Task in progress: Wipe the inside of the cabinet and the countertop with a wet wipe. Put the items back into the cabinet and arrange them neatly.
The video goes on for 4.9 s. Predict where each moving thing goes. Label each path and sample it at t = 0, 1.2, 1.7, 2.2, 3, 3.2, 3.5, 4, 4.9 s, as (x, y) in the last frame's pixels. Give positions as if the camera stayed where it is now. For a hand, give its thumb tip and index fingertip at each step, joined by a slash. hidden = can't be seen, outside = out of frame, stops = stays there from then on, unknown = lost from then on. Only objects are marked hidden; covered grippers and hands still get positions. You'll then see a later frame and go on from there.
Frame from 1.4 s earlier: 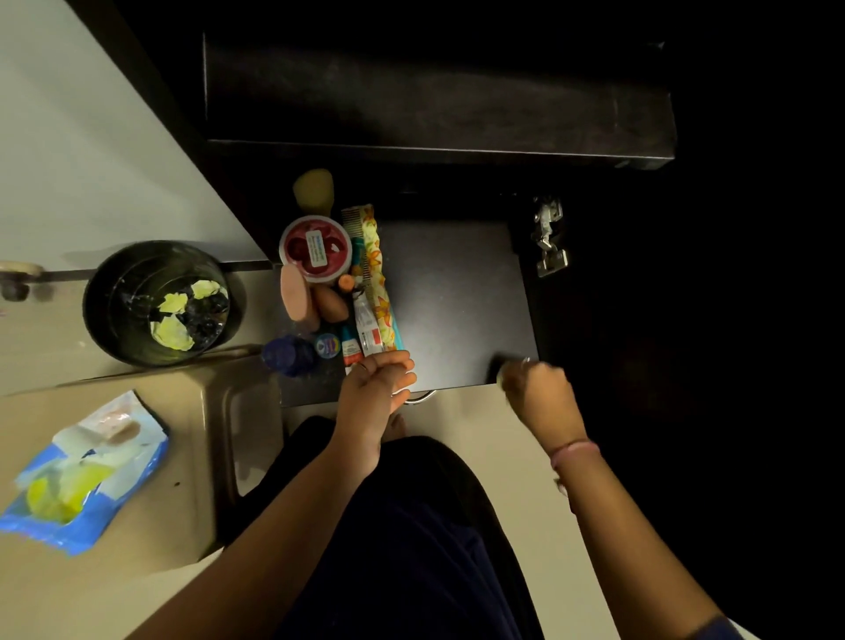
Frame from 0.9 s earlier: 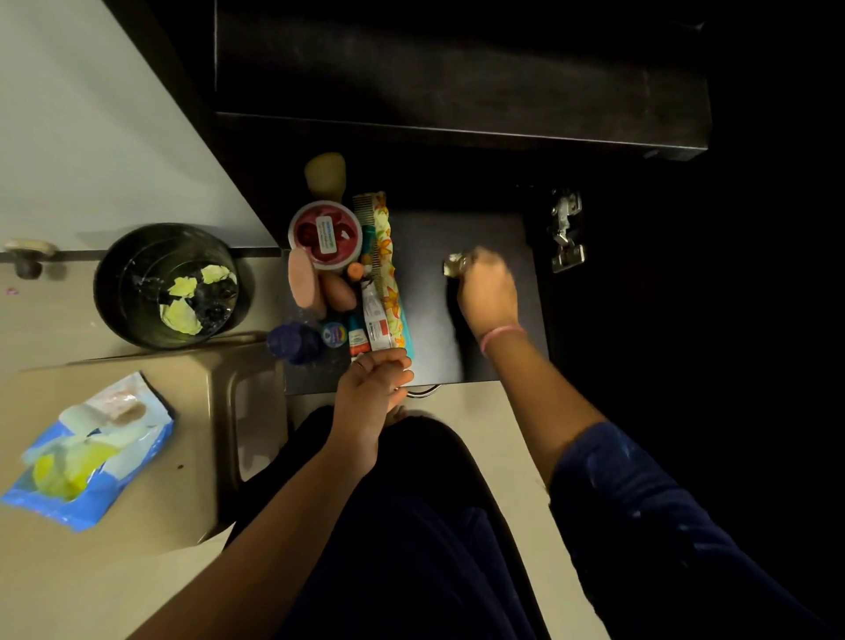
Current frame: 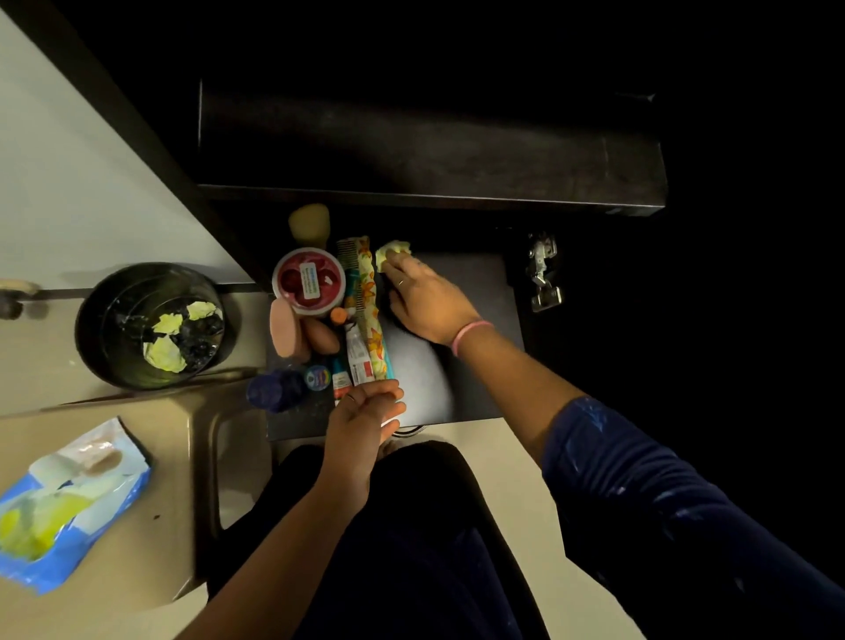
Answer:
crumpled yellow wet wipe: (392, 252) (500, 255) (508, 319) (523, 391) (501, 384) (487, 266) (312, 12) (248, 57) (263, 62)
left hand: (394, 394)/(400, 385) (375, 409)/(375, 399) (392, 413)/(397, 408) (380, 427)/(386, 423) (371, 447)/(377, 444) (359, 455)/(364, 451) (331, 450)/(340, 439) (297, 458)/(304, 447) (298, 401)/(266, 367)
right hand: (393, 293)/(389, 264) (462, 284)/(501, 259) (498, 354)/(511, 319) (524, 418)/(521, 401) (512, 376)/(497, 383) (504, 270)/(481, 251) (318, 10)/outside (224, 62)/(231, 17) (256, 324)/(296, 290)

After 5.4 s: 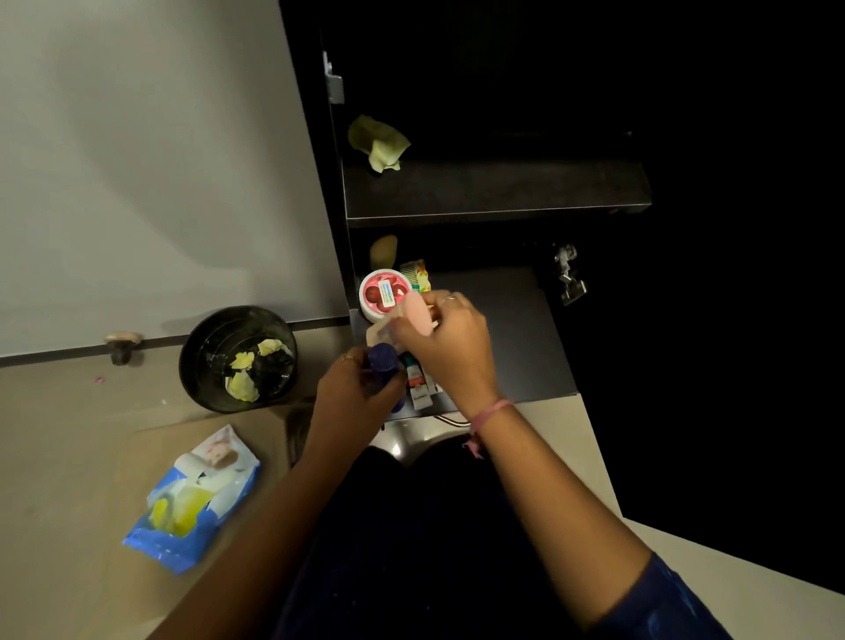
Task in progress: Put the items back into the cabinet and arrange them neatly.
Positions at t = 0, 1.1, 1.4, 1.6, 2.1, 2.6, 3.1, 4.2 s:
dark blue bottle: (383, 362) hidden hidden hidden (521, 240) stops
flat pink tube: (411, 317) (536, 251) (535, 257) (537, 258) (548, 240) stops
peach cosmetic tube: (401, 331) (401, 331) (401, 331) (401, 331) (401, 331) (401, 331) (402, 333) (539, 270)
pair of small white ointment tubes: (419, 384) (419, 384) (419, 384) (419, 384) (419, 384) (419, 384) (421, 349) (548, 305)
left hand: (405, 371)/(390, 353) (533, 239)/(516, 240) (532, 237)/(538, 240) (528, 240)/(509, 229) (520, 240)/(498, 233) (390, 298)/(394, 290) (414, 339)/(402, 314) (542, 272)/(535, 266)
right hand: (398, 318)/(414, 301) (551, 238)/(551, 240) (553, 234)/(546, 232) (559, 236)/(556, 236) (542, 308)/(540, 287) (441, 353)/(444, 341) (415, 364)/(437, 349) (556, 321)/(560, 315)

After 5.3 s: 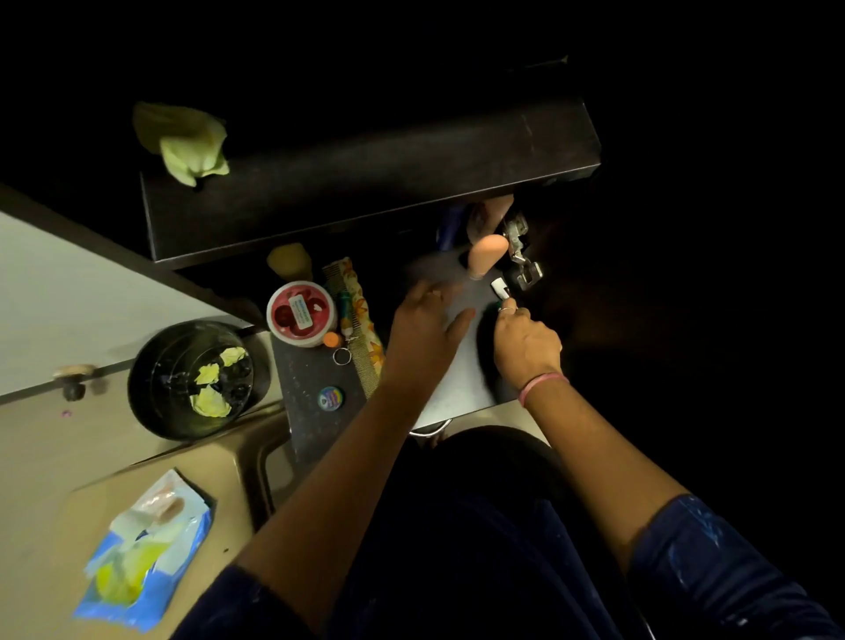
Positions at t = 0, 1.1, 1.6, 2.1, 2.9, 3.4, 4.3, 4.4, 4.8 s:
pair of small white ointment tubes: (503, 293) (514, 320) stops
small blue-lidded balm jar: (330, 399) (327, 402) (349, 402) (383, 350) (431, 259) stops
green-capped keychain stick: (346, 317) (335, 313) (363, 304) (442, 277) (453, 255) (450, 261) stops
floral comb stacked on teal comb: (360, 321) (360, 321) (360, 321) (360, 321) (360, 321) (348, 337) (448, 346) (491, 354) (488, 335)
orange lip balm stick: (331, 340) (331, 340) (331, 340) (331, 340) (331, 340) (331, 340) (325, 386) (342, 376) (410, 327)
left hand: (467, 312)/(456, 290) (335, 414)/(321, 389) (365, 414)/(350, 384) (385, 366)/(379, 340) (431, 266)/(421, 242) (371, 399)/(370, 388) (324, 403)/(309, 390) (341, 399)/(330, 382) (419, 334)/(408, 317)
right hand: (516, 321)/(513, 303) (332, 318)/(342, 326) (358, 305)/(362, 312) (439, 281)/(436, 283) (449, 300)/(445, 277) (381, 353)/(392, 345) (455, 376)/(470, 373) (488, 381)/(503, 375) (486, 374)/(510, 357)

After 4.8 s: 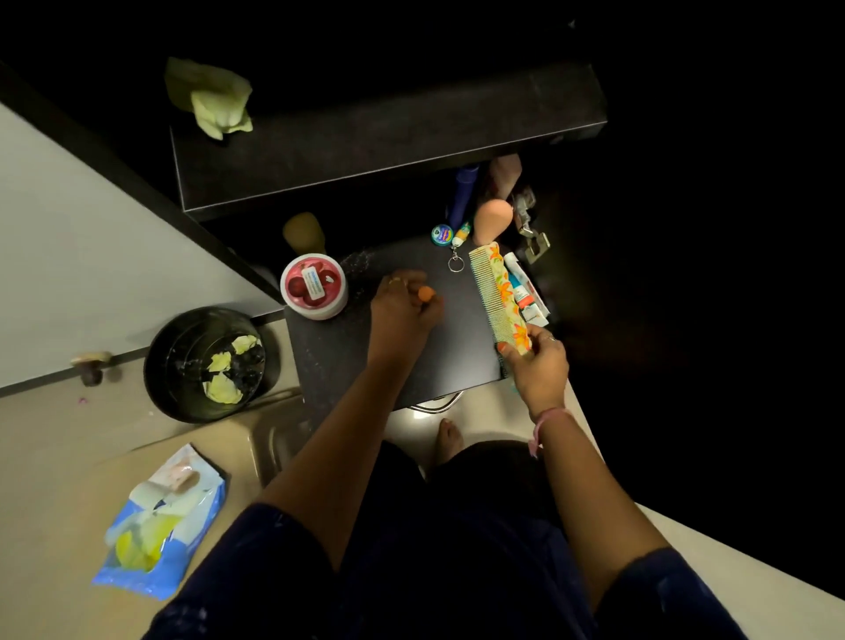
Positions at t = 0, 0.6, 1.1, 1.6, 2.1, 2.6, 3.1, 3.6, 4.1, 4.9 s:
orange lip balm stick: (425, 294) (441, 237) (448, 237) stops
round white jar with pink lid: (314, 285) (314, 285) (314, 285) (314, 285) (314, 285) (324, 285) (450, 334) (477, 327) (476, 325) (460, 334)
yellow cosmetic tube: (304, 234) (304, 234) (304, 234) (304, 234) (305, 227) (306, 220) (436, 271) (473, 279) (474, 277) hidden
left hand: (434, 299)/(423, 285) (450, 250)/(442, 239) (450, 244)/(442, 231) (449, 245)/(438, 234) (321, 230)/(313, 230) (304, 236)/(305, 228) (434, 268)/(435, 248) (475, 277)/(470, 261) (467, 279)/(467, 253) (357, 298)/(367, 305)
right hand: (498, 344)/(522, 328) (505, 334)/(528, 310) (496, 320)/(513, 294) (487, 317)/(506, 293) (321, 321)/(351, 266) (288, 314)/(328, 259) (415, 355)/(466, 314) (445, 344)/(498, 310) (445, 344)/(499, 305) (292, 112)/(285, 55)

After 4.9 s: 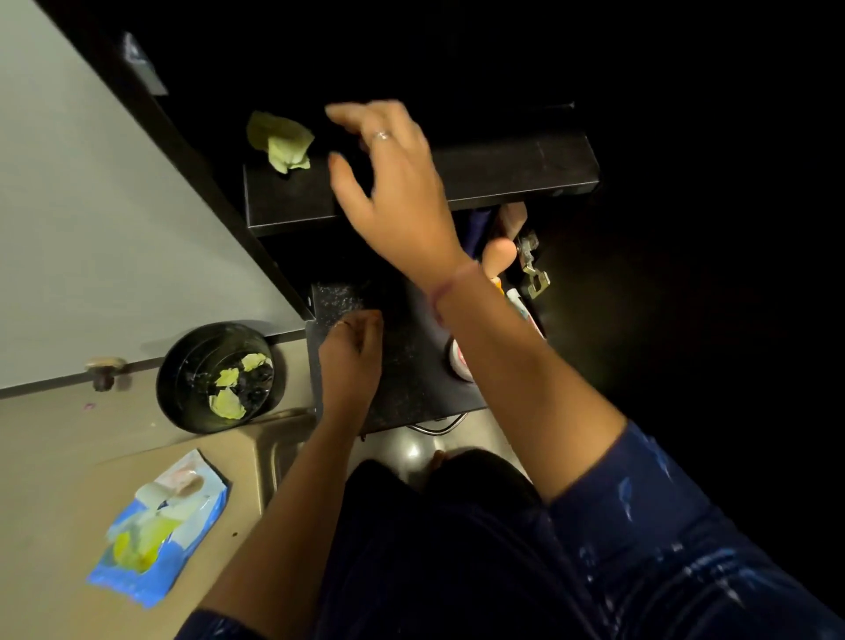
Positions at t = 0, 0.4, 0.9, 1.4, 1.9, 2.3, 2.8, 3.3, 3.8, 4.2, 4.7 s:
crumpled yellow wet wipe: (281, 141) (258, 142) (392, 332) (396, 252) (373, 258) (329, 275) (324, 343) (330, 413) (388, 258) (348, 356) (364, 336)
left hand: (372, 316)/(380, 323) (303, 355)/(313, 367) (278, 393)/(290, 400) (284, 399)/(296, 399) (290, 405)/(300, 403) (289, 405)/(300, 404) (281, 412)/(292, 408) (277, 429)/(291, 428) (282, 436)/(293, 431) (287, 428)/(299, 429) (292, 428)/(299, 430)
right hand: (341, 159)/(340, 117) (268, 137)/(275, 122) (393, 337)/(392, 315) (403, 266)/(404, 264) (378, 260)/(374, 252) (342, 270)/(338, 261) (346, 344)/(317, 341) (353, 414)/(329, 410) (398, 260)/(396, 251) (367, 367)/(346, 359) (390, 344)/(362, 333)

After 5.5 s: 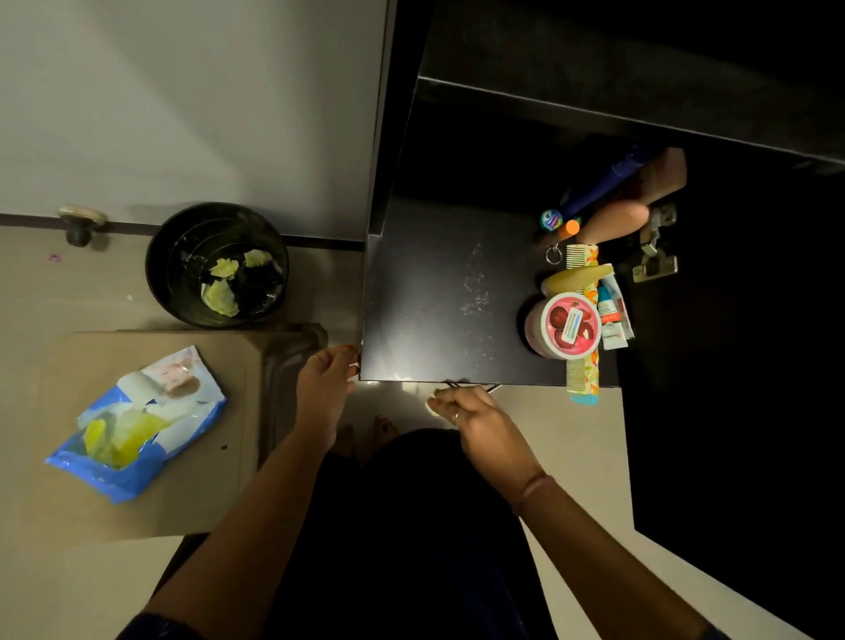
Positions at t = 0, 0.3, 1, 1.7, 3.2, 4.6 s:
crumpled yellow wet wipe: (434, 404) (502, 213) (461, 381) (480, 347) (497, 302) (354, 277)
left hand: (350, 349)/(358, 356) (350, 353)/(361, 360) (353, 355)/(358, 363) (354, 364)/(352, 375) (323, 368)/(334, 368) (342, 358)/(351, 359)
right hand: (457, 423)/(430, 400) (526, 239)/(503, 204) (481, 403)/(459, 380) (505, 381)/(483, 351) (499, 319)/(503, 302) (376, 289)/(357, 279)

